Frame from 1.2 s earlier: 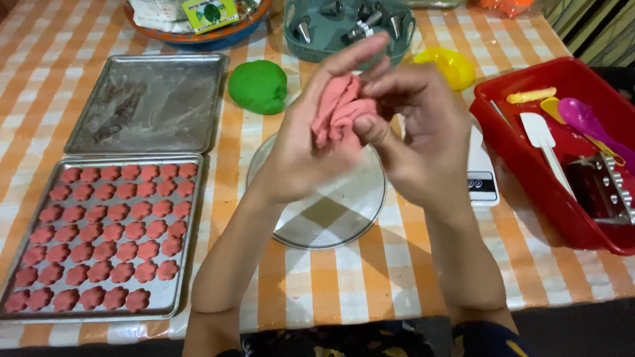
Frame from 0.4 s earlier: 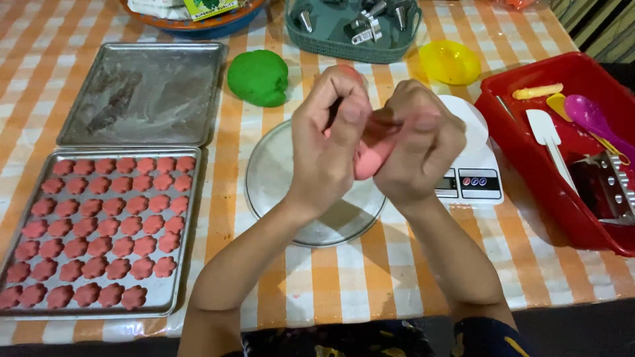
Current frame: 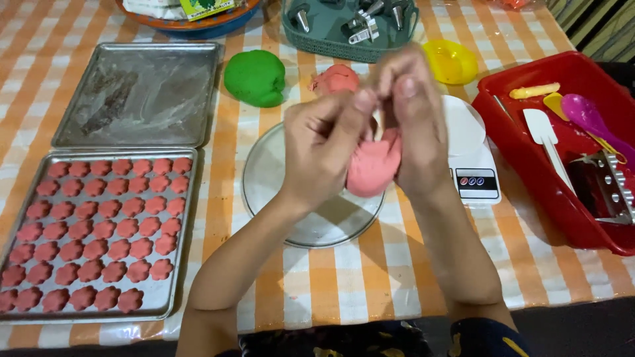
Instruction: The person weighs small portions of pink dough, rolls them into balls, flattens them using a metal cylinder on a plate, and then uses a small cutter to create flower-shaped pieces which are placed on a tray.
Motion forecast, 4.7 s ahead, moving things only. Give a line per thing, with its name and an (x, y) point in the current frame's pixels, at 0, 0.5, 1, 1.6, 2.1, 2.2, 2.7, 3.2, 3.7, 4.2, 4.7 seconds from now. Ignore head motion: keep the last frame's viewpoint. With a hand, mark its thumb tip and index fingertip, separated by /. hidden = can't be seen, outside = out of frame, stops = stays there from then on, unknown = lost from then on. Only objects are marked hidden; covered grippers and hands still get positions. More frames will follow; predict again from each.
pink dough ball: (373, 164) (345, 166) (372, 141) (365, 158) (375, 144) (393, 133) (369, 120) (369, 157) (335, 133) (373, 140) (382, 141)
left hand: (365, 95)/(356, 145) (305, 84)/(319, 74) (374, 89)/(386, 94) (373, 82)/(385, 74) (361, 91)/(381, 58) (424, 133)/(397, 103) (336, 65)/(362, 84) (380, 99)/(413, 47) (301, 59)/(324, 122) (359, 80)/(350, 5) (403, 141)/(429, 96)
right hand: (405, 80)/(375, 100) (371, 88)/(328, 97) (442, 86)/(431, 62) (430, 89)/(390, 83) (439, 67)/(389, 124) (470, 57)/(424, 115) (412, 114)/(390, 97) (396, 87)/(385, 122) (409, 78)/(401, 52) (381, 78)/(380, 59) (390, 75)/(390, 68)

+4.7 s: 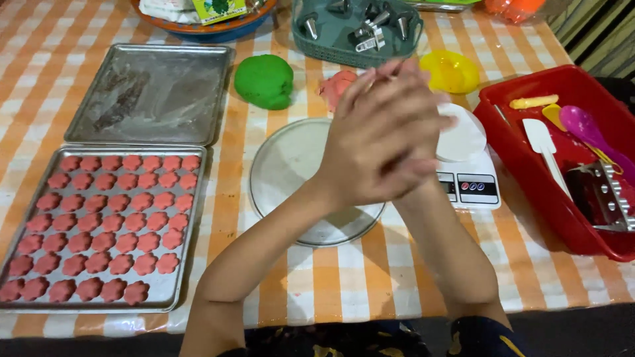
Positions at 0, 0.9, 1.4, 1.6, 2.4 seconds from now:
pink dough ball: (387, 144) (359, 159) (393, 142) (382, 136) (376, 149)
left hand: (407, 143)/(432, 103) (350, 100)/(343, 8) (424, 133)/(427, 64) (414, 125)/(424, 76) (384, 99)/(378, 44)
right hand: (396, 84)/(396, 77) (391, 107)/(361, 58) (477, 91)/(417, 92) (441, 126)/(443, 97) (409, 77)/(370, 74)

